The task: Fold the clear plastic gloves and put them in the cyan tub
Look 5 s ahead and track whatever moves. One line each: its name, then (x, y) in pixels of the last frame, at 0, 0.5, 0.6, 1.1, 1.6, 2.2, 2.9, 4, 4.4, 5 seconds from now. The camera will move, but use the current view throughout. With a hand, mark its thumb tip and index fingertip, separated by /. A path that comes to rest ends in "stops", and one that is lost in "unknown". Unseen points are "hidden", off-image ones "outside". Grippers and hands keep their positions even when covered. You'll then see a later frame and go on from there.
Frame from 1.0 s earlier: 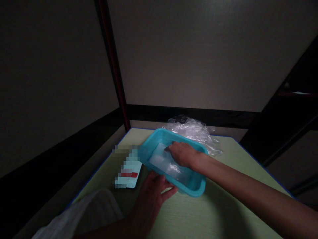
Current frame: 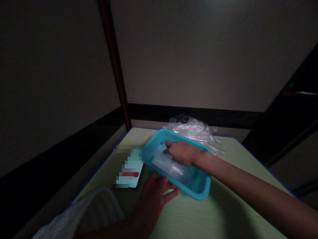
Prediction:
cyan plastic tub: (176, 165) (176, 164) (175, 164) (176, 165) (178, 166) (177, 166) (177, 166) (139, 129) (138, 130) (139, 132)
folded clear plastic glove: (172, 165) (172, 165) (172, 165) (173, 165) (173, 165) (174, 167) (173, 165) (141, 129) stops
left hand: (170, 176)/(168, 174) (170, 175)/(167, 176) (170, 176)/(167, 175) (170, 176)/(168, 175) (171, 176)/(170, 173) (172, 176)/(169, 172) (171, 176)/(169, 171) (136, 137)/(135, 138) (138, 136)/(134, 138) (141, 142)/(139, 139)
right hand: (172, 157)/(164, 156) (169, 153)/(170, 159) (170, 153)/(171, 158) (181, 162)/(164, 158) (179, 163)/(164, 161) (171, 162)/(161, 162) (178, 160)/(169, 165) (183, 178)/(171, 180) (183, 208)/(172, 212) (198, 165)/(192, 155)

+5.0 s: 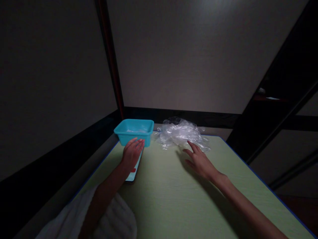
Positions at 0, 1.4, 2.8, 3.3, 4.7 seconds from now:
clear plastic glove: hidden (175, 170) (185, 196) (186, 196) (175, 190)
left hand: (138, 141)/(136, 139) (165, 172)/(165, 164) (165, 171)/(160, 162) (167, 187)/(166, 161) (178, 223)/(195, 213)
right hand: (187, 160)/(182, 152) (182, 182)/(174, 178) (194, 173)/(191, 177) (195, 175)/(188, 176) (187, 178)/(187, 184)

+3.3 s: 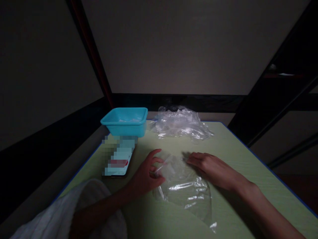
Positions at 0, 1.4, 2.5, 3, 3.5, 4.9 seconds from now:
clear plastic glove: (184, 187) (172, 182) (180, 186) (181, 191) (180, 190) (183, 191)
left hand: (163, 179)/(161, 152) (175, 217)/(193, 206) (173, 230)/(184, 211) outside/(186, 231) outside/(191, 229) outside
right hand: (194, 165)/(186, 166) (185, 169)/(185, 174) (200, 204)/(209, 205) (195, 193)/(193, 196) (171, 185)/(160, 173) (180, 159)/(176, 147)

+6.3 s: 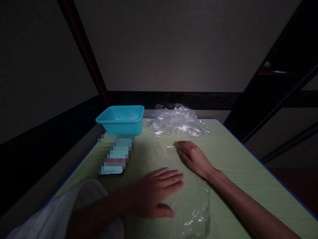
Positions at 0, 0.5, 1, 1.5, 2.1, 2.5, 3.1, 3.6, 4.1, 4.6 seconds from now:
clear plastic glove: (182, 189) (185, 193) (184, 193) (184, 193) (183, 193) (183, 192) (184, 192) (180, 185) (180, 183) (179, 182)
left hand: (174, 218)/(184, 183) outside/(191, 201) outside/(193, 202) outside/(191, 202) outside/(192, 203) outside/(192, 202) (171, 204)/(177, 179) (163, 179)/(165, 163) (164, 181)/(165, 162) (159, 161)/(155, 147)
right hand: (180, 151)/(174, 146) (178, 155)/(177, 155) (183, 153)/(176, 144) (176, 159)/(171, 145) (184, 150)/(181, 140) (171, 164)/(163, 154) (172, 162)/(165, 151) (172, 158)/(168, 144) (172, 159)/(170, 145) (167, 173)/(162, 160)

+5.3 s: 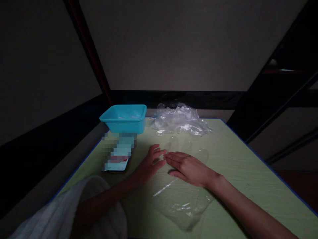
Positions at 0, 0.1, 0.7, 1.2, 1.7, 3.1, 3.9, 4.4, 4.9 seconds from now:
clear plastic glove: (182, 182) (182, 182) (182, 183) (181, 183) (181, 182) (178, 176) (179, 169) (176, 168) (173, 168)
left hand: (164, 161)/(165, 151) (164, 162)/(166, 152) (172, 178)/(170, 148) (169, 176)/(168, 146) (166, 169)/(163, 145) (161, 162)/(160, 144) (171, 206)/(182, 176) (171, 205)/(179, 183) (172, 227)/(180, 186)
right hand: (168, 175)/(163, 161) (168, 175)/(163, 160) (167, 177)/(163, 161) (173, 168)/(173, 170) (179, 157)/(173, 158) (180, 156)/(172, 154) (206, 179)/(199, 175) (210, 187)/(201, 193) (196, 166)/(192, 173)

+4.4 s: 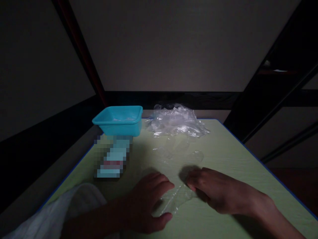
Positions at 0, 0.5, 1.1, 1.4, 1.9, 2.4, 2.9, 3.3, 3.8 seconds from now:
left hand: (167, 213)/(176, 189) (168, 237)/(177, 192) (160, 207)/(171, 185) (158, 203)/(169, 181) (160, 206)/(175, 193) (163, 210)/(174, 195) (165, 213)/(166, 219) (165, 214)/(166, 221) (158, 188)/(165, 188)
right hand: (208, 193)/(199, 200) (193, 170)/(189, 177) (185, 162)/(176, 157) (185, 161)/(177, 156) (176, 180)/(173, 186) (182, 166)/(180, 171) (163, 190)/(156, 167) (166, 179)/(163, 157) (176, 164)/(173, 148)

